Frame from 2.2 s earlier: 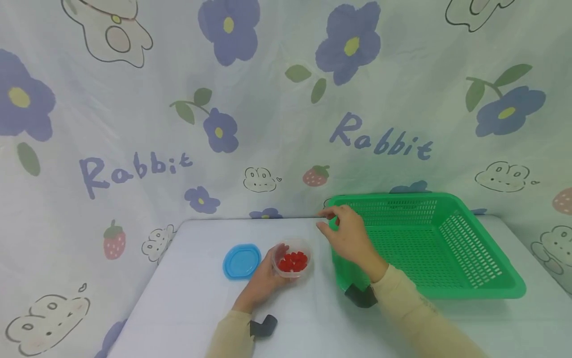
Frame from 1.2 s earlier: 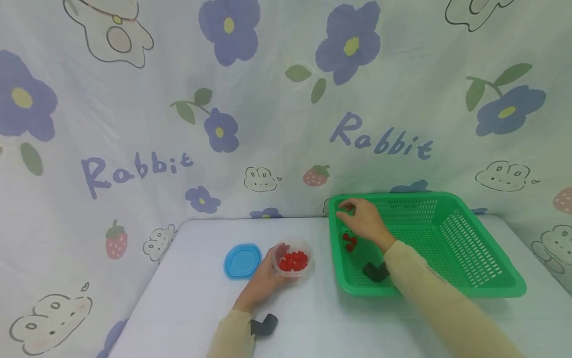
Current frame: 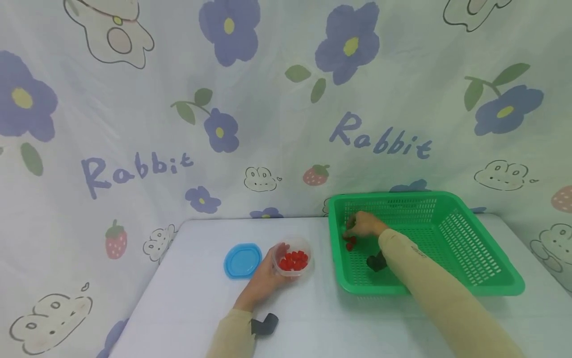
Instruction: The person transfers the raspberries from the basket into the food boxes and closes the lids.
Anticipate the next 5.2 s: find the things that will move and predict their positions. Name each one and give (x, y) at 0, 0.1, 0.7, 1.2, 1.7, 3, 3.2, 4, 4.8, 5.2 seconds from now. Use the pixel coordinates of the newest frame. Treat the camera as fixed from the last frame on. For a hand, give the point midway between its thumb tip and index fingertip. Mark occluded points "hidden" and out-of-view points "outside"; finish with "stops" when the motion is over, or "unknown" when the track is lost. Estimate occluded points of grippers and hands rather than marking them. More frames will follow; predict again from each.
red raspberry: (346, 237) (346, 237) (345, 238) (344, 233) (344, 229) (344, 228) (341, 229) (313, 241) (295, 247) (290, 252)
right hand: (337, 233) (337, 235) (337, 239) (337, 236) (336, 234) (334, 232) (331, 233) (304, 246) (285, 250) (282, 255)

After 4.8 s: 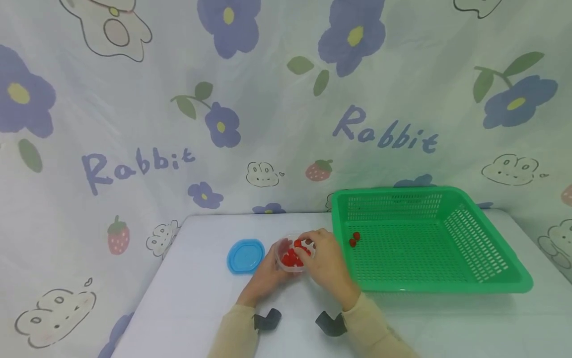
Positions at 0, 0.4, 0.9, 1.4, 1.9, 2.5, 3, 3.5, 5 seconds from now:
right hand: (287, 247) (284, 252) (288, 251) (289, 250) (286, 250) (279, 249) (289, 241) (308, 227) (340, 200)

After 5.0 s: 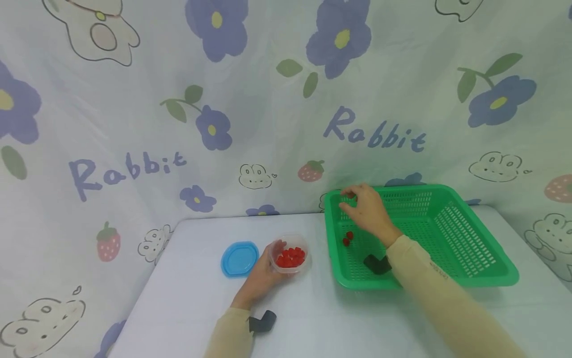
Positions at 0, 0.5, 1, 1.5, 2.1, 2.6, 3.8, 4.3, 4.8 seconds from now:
red raspberry: (349, 236) (349, 236) (349, 236) (350, 236) (349, 235) (347, 225) (338, 214) (322, 223) (304, 236)
right hand: (332, 200) (337, 209) (342, 224) (341, 236) (340, 237) (337, 229) (327, 218) (311, 227) (295, 242)

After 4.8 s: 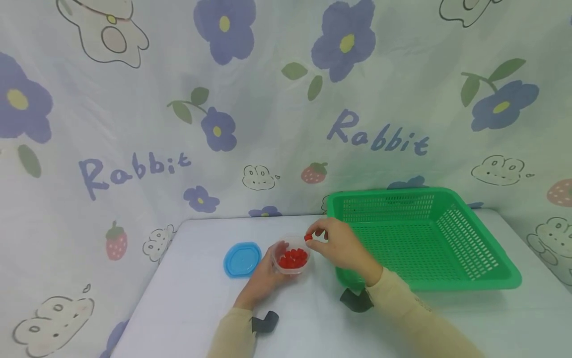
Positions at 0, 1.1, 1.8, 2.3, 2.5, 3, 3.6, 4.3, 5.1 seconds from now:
red raspberry: (308, 237) (289, 255) hidden hidden hidden hidden hidden hidden hidden
right hand: (298, 243) (280, 259) (288, 262) (289, 265) (288, 265) (281, 260) (287, 243) (306, 224) (325, 207)

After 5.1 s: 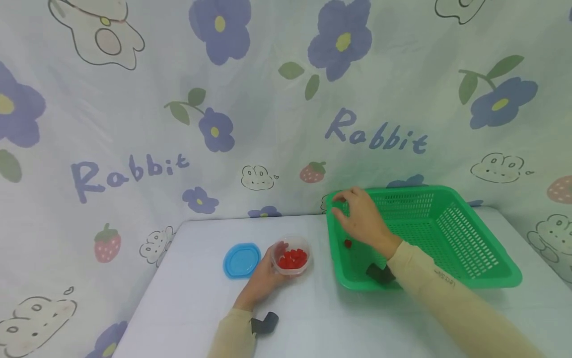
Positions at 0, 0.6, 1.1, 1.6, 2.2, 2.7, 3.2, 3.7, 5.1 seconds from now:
red raspberry: (348, 244) (348, 244) (348, 244) (348, 244) (347, 243) (347, 240) (345, 232) (346, 223) (302, 238)
right hand: (324, 207) (330, 214) (336, 230) (338, 239) (340, 247) (339, 244) (336, 236) (336, 227) (293, 243)

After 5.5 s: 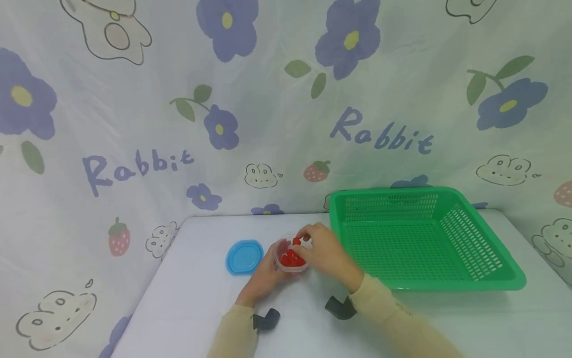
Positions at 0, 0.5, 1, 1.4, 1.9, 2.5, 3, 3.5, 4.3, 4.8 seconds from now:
left hand: (282, 256) (282, 256) (282, 256) (282, 256) (280, 256) (264, 253) (227, 236) (215, 239) (220, 249) (217, 248)
right hand: (286, 247) (280, 249) (281, 249) (281, 249) (282, 250) (274, 251) (245, 272) (236, 276) (243, 267) (241, 267)

